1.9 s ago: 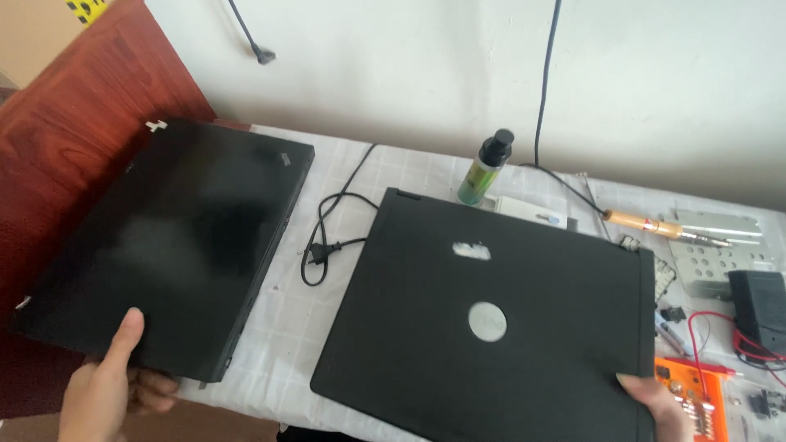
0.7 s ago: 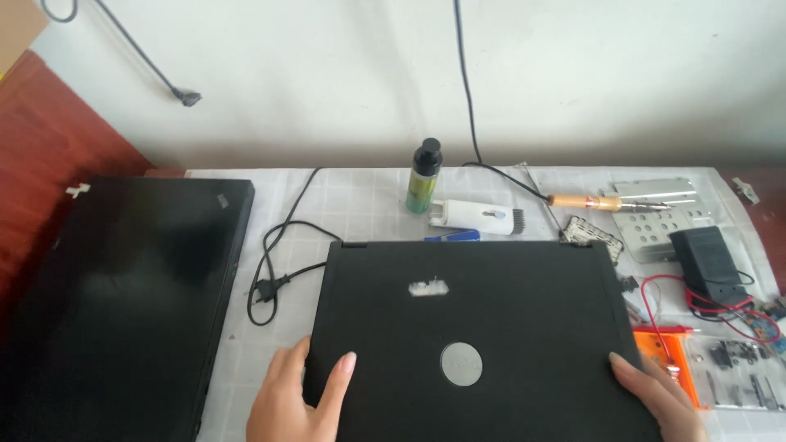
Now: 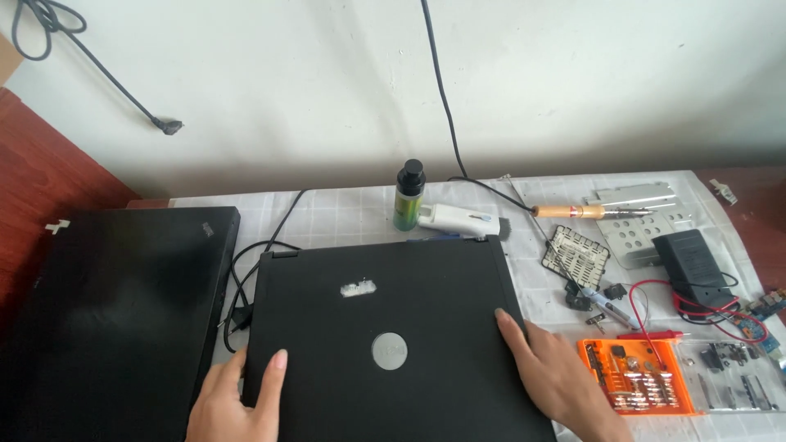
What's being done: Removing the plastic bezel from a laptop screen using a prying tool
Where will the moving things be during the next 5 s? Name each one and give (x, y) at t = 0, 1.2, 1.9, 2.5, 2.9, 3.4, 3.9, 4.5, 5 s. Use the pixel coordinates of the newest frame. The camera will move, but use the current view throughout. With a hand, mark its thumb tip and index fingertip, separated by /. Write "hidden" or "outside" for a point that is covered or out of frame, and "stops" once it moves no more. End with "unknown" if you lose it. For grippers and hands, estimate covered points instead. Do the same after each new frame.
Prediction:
green spray bottle with black cap: (409, 195) (409, 195) (409, 195) (395, 186) (581, 221) (658, 232) (673, 249) (672, 261) (672, 261)
white cleaning brush tool: (463, 222) (463, 222) (463, 222) (463, 222) (477, 220) (557, 281) (550, 277) stops
left hand: (284, 352)/(258, 351) (294, 358)/(263, 346) (365, 297)/(322, 227) (412, 200)/(394, 163) (452, 220)/(466, 197) (530, 257)/(561, 266) (506, 252)/(518, 240) (402, 398)/(416, 351) outside/(441, 389)
right hand: (506, 325)/(502, 327) (503, 300)/(537, 362) (507, 266)/(526, 283) (407, 233)/(404, 193) (552, 241)/(569, 213) (624, 247)/(660, 229) (644, 252)/(685, 245) (648, 288)/(733, 264) outside/(546, 341)

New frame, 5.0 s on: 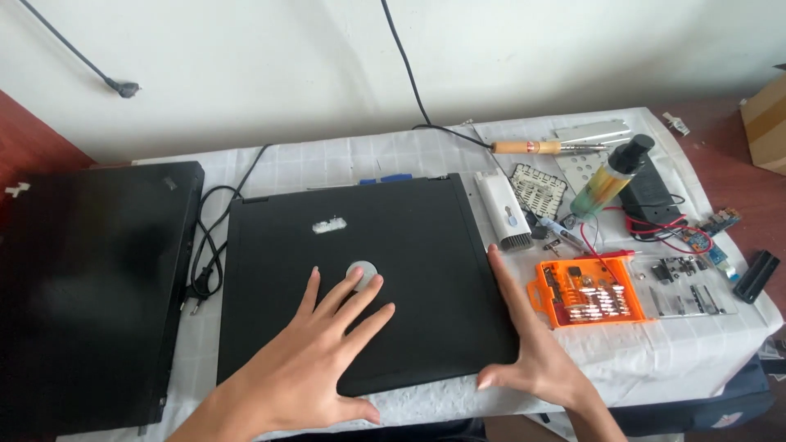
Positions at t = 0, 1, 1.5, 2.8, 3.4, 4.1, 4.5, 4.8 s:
black Dell laptop lid with screen: (362, 280) (359, 266) (346, 156) (331, 93) (334, 87) (327, 56) (301, 176) (288, 238)
black Dell laptop keyboard base: hidden (382, 371) (356, 288) stops
left hand: (381, 417)/(392, 305) (368, 383)/(391, 288) (345, 154)/(363, 148) outside outside outside unknown
right hand: (479, 383)/(490, 255) (478, 345)/(477, 304) (474, 350)/(464, 284) (455, 313)/(454, 297) (460, 305)/(458, 303) (458, 300)/(453, 300) (534, 167)/(488, 168) (455, 250)/(447, 259)

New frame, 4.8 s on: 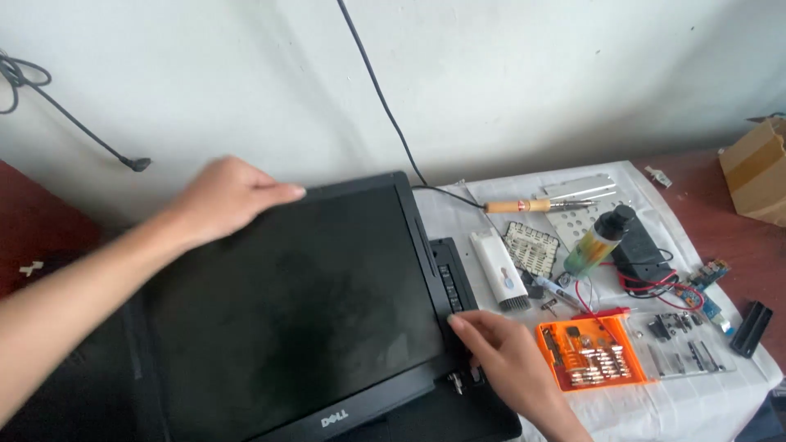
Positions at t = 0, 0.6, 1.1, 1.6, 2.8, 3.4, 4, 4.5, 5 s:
black Dell laptop lid with screen: (292, 307) (332, 314) (342, 329) (351, 333) (351, 333) (351, 333) (346, 362) (332, 359) (332, 359)
blue and gray screwdriver: hidden hidden hidden hidden hidden (378, 200) (333, 262) (402, 189) (413, 191)
left hand: (302, 190)/(266, 219) (345, 216)/(302, 225) (347, 219)/(317, 233) (347, 229)/(361, 233) (384, 232)/(403, 232) (362, 212)/(380, 198) (322, 272)/(333, 250) (415, 206)/(404, 180) (433, 208)/(418, 186)
right hand: (455, 320)/(448, 326) (476, 329)/(478, 318) (429, 320)/(421, 285) (400, 348)/(385, 311) (420, 335)/(418, 295) (420, 333)/(416, 298) (421, 344)/(436, 292) (432, 228)/(415, 217) (424, 236)/(417, 231)

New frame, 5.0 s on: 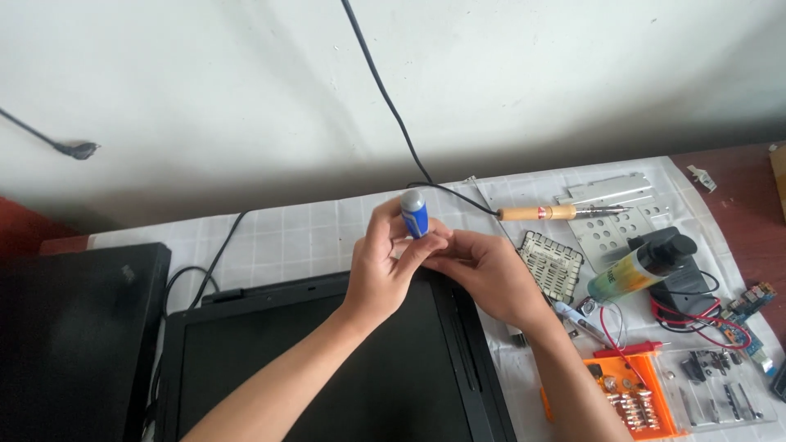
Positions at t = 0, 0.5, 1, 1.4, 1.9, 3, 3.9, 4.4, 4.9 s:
blue and gray screwdriver: (415, 217) (443, 223) (441, 215) (448, 206) (457, 199) (438, 211) (436, 194) (402, 197) (357, 198)
left hand: (439, 237)/(421, 206) (457, 245)/(450, 237) (454, 244)/(452, 231) (455, 241)/(453, 237) (449, 240)/(450, 238) (450, 247)/(430, 245) (440, 242)/(440, 238) (427, 242)/(411, 248) (369, 259)/(361, 271)
right hand: (426, 263)/(417, 255) (442, 238)/(444, 194) (450, 219)/(428, 197) (446, 222)/(437, 190) (447, 221)/(441, 189) (429, 236)/(430, 220) (461, 213)/(443, 223) (437, 265)/(438, 273) (429, 269)/(434, 270)

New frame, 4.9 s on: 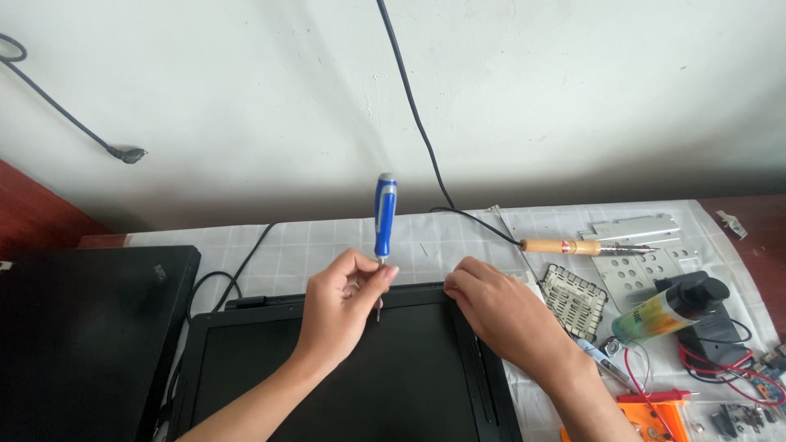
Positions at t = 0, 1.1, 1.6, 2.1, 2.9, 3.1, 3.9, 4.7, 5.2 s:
blue and gray screwdriver: (386, 216) (395, 220) (456, 272) (473, 306) (462, 287) (433, 248) (364, 228) (373, 243) (365, 239)
left hand: (392, 276)/(384, 287) (396, 276)/(384, 289) (420, 304)/(410, 309) (426, 321)/(417, 326) (416, 304)/(406, 317) (390, 278)/(391, 290) (376, 273)/(379, 269) (375, 280)/(378, 281) (370, 277)/(369, 279)
right hand: (449, 292)/(453, 294) (449, 295)/(457, 297) (492, 305)/(493, 310) (595, 402)/(589, 398) (567, 410)/(558, 406) (563, 403)/(549, 398) (351, 262)/(353, 243) (363, 267)/(344, 256) (353, 271)/(357, 236)

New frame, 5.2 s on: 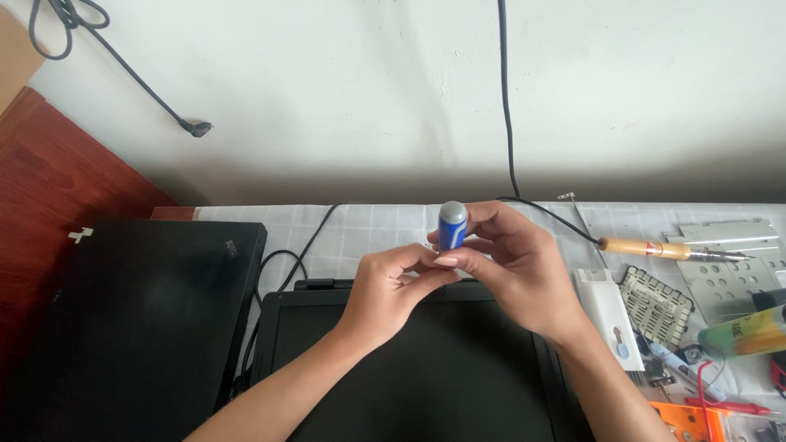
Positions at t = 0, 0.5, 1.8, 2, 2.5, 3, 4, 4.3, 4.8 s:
blue and gray screwdriver: (452, 228) (459, 231) (452, 229) (437, 241) (476, 235) (434, 219) (415, 191) (420, 203) (447, 221)
left hand: (452, 268)/(451, 269) (455, 275)/(445, 276) (454, 274)/(455, 272) (458, 276)/(431, 281) (456, 271)/(446, 275) (455, 274)/(437, 274) (440, 254)/(434, 256) (450, 266)/(440, 264) (456, 278)/(444, 279)
right hand: (442, 261)/(445, 225) (446, 259)/(448, 233) (454, 257)/(444, 231) (441, 269)/(440, 233) (436, 261)/(435, 229) (484, 226)/(456, 229) (456, 286)/(447, 294) (467, 278)/(450, 281) (463, 247)/(445, 223)

